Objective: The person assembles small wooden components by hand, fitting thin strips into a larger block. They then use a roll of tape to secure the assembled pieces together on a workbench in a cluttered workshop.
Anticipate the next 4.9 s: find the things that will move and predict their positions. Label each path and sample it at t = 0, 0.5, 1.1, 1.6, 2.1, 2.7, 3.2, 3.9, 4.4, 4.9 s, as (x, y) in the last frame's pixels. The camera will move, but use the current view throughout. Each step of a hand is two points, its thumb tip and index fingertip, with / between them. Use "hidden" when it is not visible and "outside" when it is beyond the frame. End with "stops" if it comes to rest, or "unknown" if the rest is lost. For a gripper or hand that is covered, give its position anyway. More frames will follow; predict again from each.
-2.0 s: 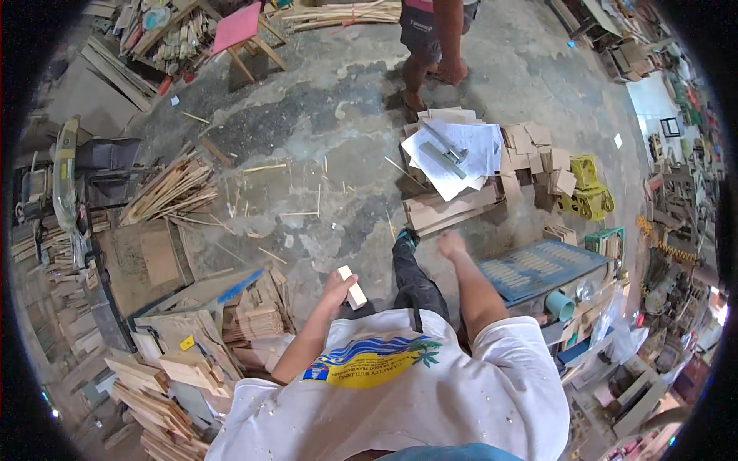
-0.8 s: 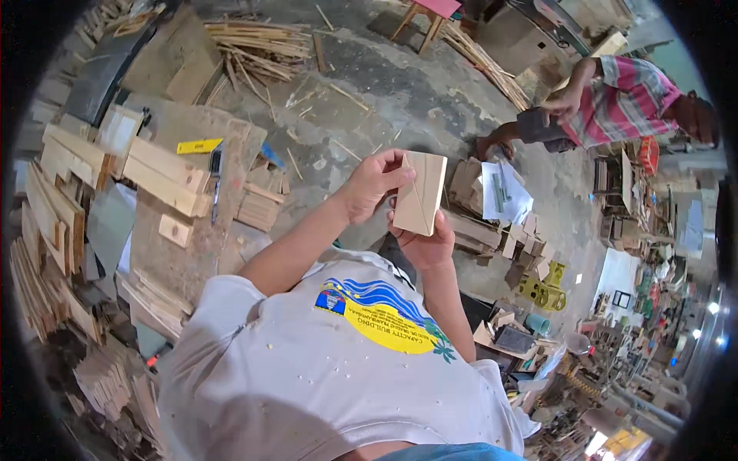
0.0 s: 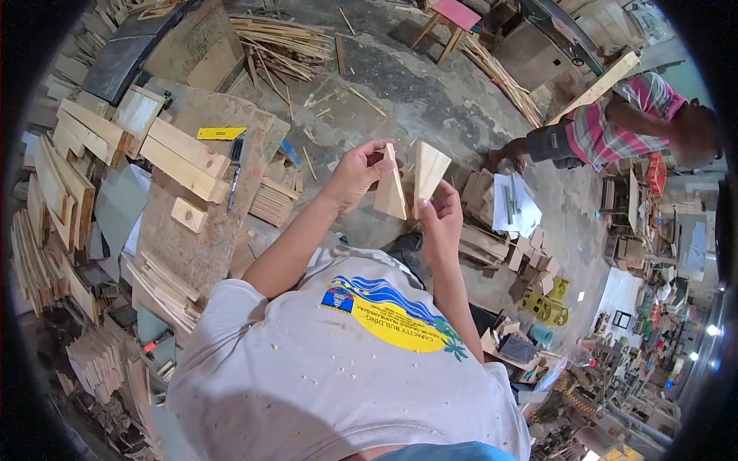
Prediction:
pale wooden wedge: (390, 188) (393, 176) (397, 187) (383, 177) (369, 172) (341, 182) (314, 167) (252, 297) (137, 294) (118, 294)
pale wooden wedge: (429, 172) (420, 167) (421, 179) (404, 164) (389, 156) (355, 163) (328, 157) (255, 286) (144, 272) (108, 287)
left hand: (395, 162)/(395, 145) (395, 149)/(402, 134) (409, 170)/(411, 147) (391, 152)/(391, 136) (374, 149)/(372, 130) (338, 159)/(333, 141) (316, 178)/(296, 164) (241, 305)/(202, 263) (158, 306)/(147, 281) (134, 301)/(129, 279)
right hand: (418, 199)/(429, 181) (422, 189)/(420, 177) (407, 204)/(422, 186) (392, 213)/(412, 171) (380, 194)/(395, 165) (352, 198)/(363, 169) (339, 199)/(349, 149) (306, 282)/(248, 265) (160, 301)/(151, 243) (121, 303)/(91, 279)

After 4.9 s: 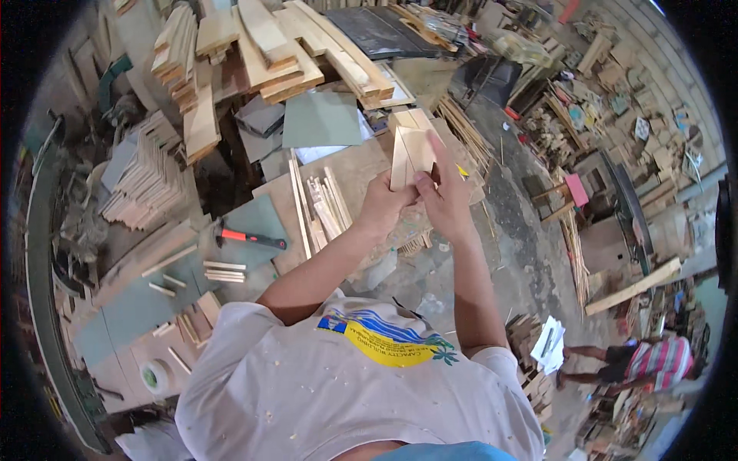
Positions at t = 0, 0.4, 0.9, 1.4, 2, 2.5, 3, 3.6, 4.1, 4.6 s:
pale wooden wedge: (400, 165) (411, 167) (432, 188) (405, 241) (454, 197) (446, 152) (451, 154) (451, 154) (451, 154) hidden
pale wooden wedge: (420, 153) (444, 150) (448, 178) (417, 237) (462, 199) (448, 154) (451, 156) (451, 156) (451, 156) hidden
small wooden block with a knot: (401, 185) (401, 185) (401, 185) (401, 185) (401, 185) (401, 185) (390, 187) (434, 149) (429, 121) hidden
left hand: (420, 185)/(423, 171) (426, 184)/(427, 176) (447, 210)/(449, 199) (411, 221)/(410, 209) (428, 207)/(423, 196) (372, 240)/(367, 215) (373, 242)/(362, 219) (372, 244)/(363, 220) (376, 236)/(370, 219) (386, 233)/(378, 226)
right hand: (423, 173)/(435, 135) (447, 169)/(458, 145) (447, 198)/(459, 181) (415, 246)/(426, 234) (452, 210)/(469, 199) (450, 163)/(458, 148) (383, 203)/(385, 190) (432, 155)/(434, 154) (426, 128)/(432, 122) (435, 142)/(432, 141)

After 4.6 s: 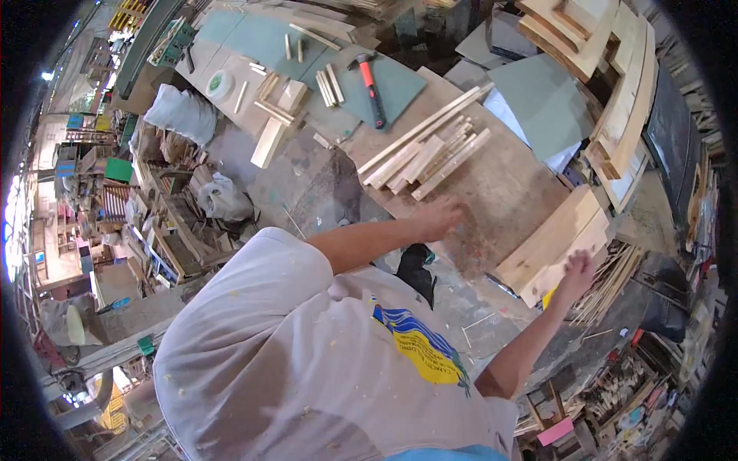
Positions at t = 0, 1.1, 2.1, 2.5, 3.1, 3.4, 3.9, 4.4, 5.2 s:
pair of long thin wooden strips: (423, 131) (424, 128) (347, 94) (291, 72) (239, 80) (240, 74) (406, 115) (394, 111) (394, 111)
left hand: (451, 228)/(456, 217) (289, 242)/(288, 240) (359, 153)/(371, 158) (313, 113)/(325, 120) (260, 97)/(268, 101) (257, 91)/(266, 97) (278, 117)/(284, 105) (291, 126)/(300, 117) (295, 119)/(302, 112)
right hand: (575, 255)/(577, 251) (390, 160)/(403, 164) (354, 181)/(351, 190) (311, 158)/(314, 164) (251, 140)/(262, 146) (256, 148)/(264, 147) (377, 177)/(392, 182) (343, 145)/(355, 136) (358, 107)/(366, 105)

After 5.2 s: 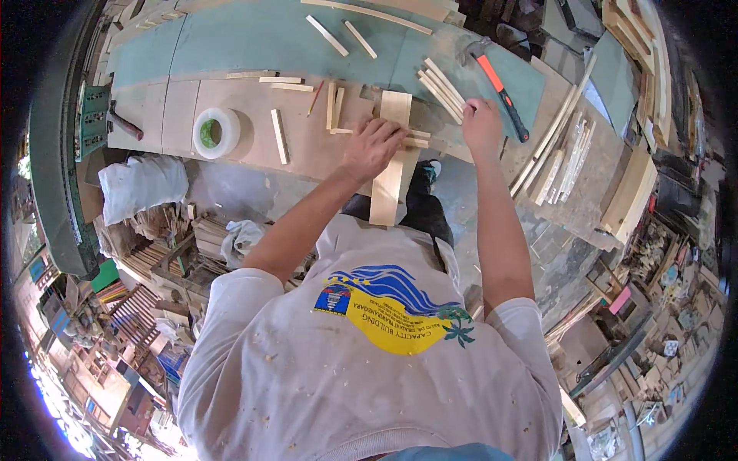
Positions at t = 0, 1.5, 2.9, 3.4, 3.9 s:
left hand: (398, 144)/(405, 132) (388, 144)/(391, 130) (383, 147)/(389, 130) (384, 143)/(388, 127) (384, 145)/(388, 122)
right hand: (466, 107)/(471, 101) (429, 135)/(435, 124) (424, 144)/(428, 143) (457, 118)/(463, 104) (459, 125)/(469, 111)

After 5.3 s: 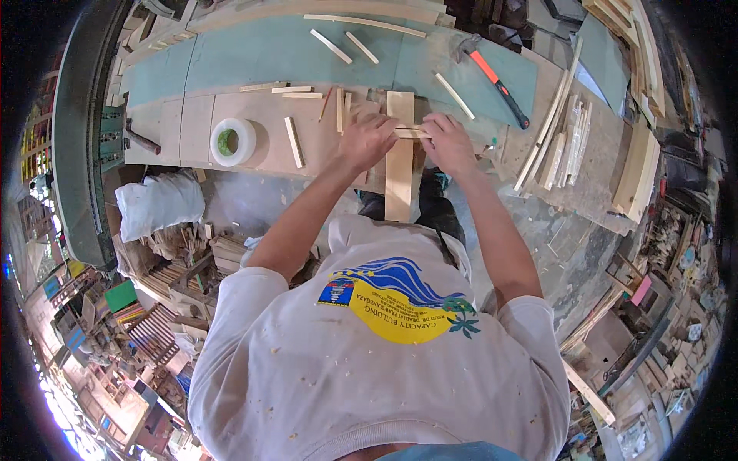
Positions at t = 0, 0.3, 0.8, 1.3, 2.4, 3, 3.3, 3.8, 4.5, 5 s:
bundle of short wooden strips: (400, 131) (401, 130) (400, 131) (396, 131) (401, 128) (394, 123) (412, 135) (401, 138) (398, 136) (373, 106)
short thin wooden strip: (454, 96) (454, 96) (454, 96) (440, 101) hidden hidden hidden hidden hidden hidden
left hand: (395, 139)/(397, 121) (395, 137)/(397, 123) (392, 140)/(396, 122) (397, 139)/(394, 110) (389, 133)/(391, 121) (396, 140)/(395, 121) (402, 144)/(407, 122) (393, 146)/(403, 122) (396, 145)/(403, 125) (387, 124)/(388, 118)
right hand: (426, 140)/(427, 129) (425, 141)/(425, 127) (423, 146)/(424, 122) (461, 118)/(461, 109) (414, 144)/(413, 124) (396, 141)/(401, 121) (405, 146)/(407, 125) (403, 148)/(403, 125) (399, 147)/(402, 125) (404, 149)/(409, 132)

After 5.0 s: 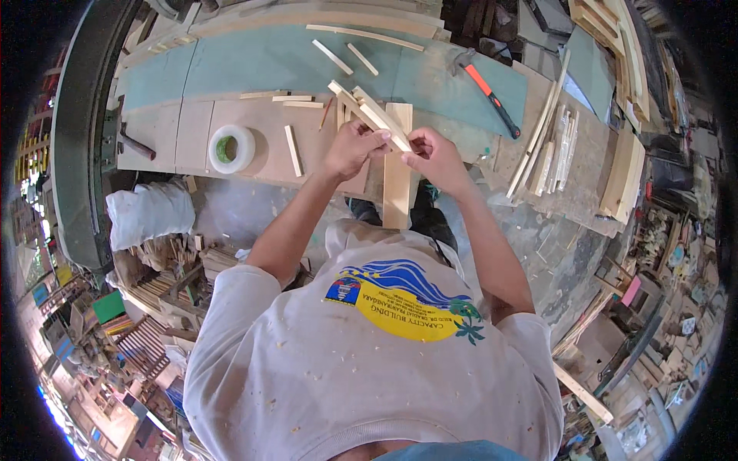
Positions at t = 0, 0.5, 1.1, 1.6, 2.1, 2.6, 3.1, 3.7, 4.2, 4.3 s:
bundle of short wooden strips: (374, 116) (384, 163) (397, 156) (384, 153) (385, 155) (390, 156) (402, 160) (378, 153) (393, 158) (397, 161)
left hand: (388, 134)/(388, 129) (393, 187)/(387, 171) (386, 153)/(390, 134) (376, 180)/(384, 145) (380, 187)/(391, 160) (389, 191)/(402, 167) (404, 174)/(404, 148) (383, 193)/(380, 183) (389, 171)/(392, 162) (389, 171)/(392, 162)
right hand: (403, 159)/(408, 142) (416, 178)/(412, 163) (403, 173)/(407, 155) (390, 163)/(395, 144) (391, 165)/(395, 144) (393, 167)/(397, 144) (398, 167)/(403, 145) (413, 169)/(414, 160) (415, 168)/(414, 158) (423, 172)/(425, 153)

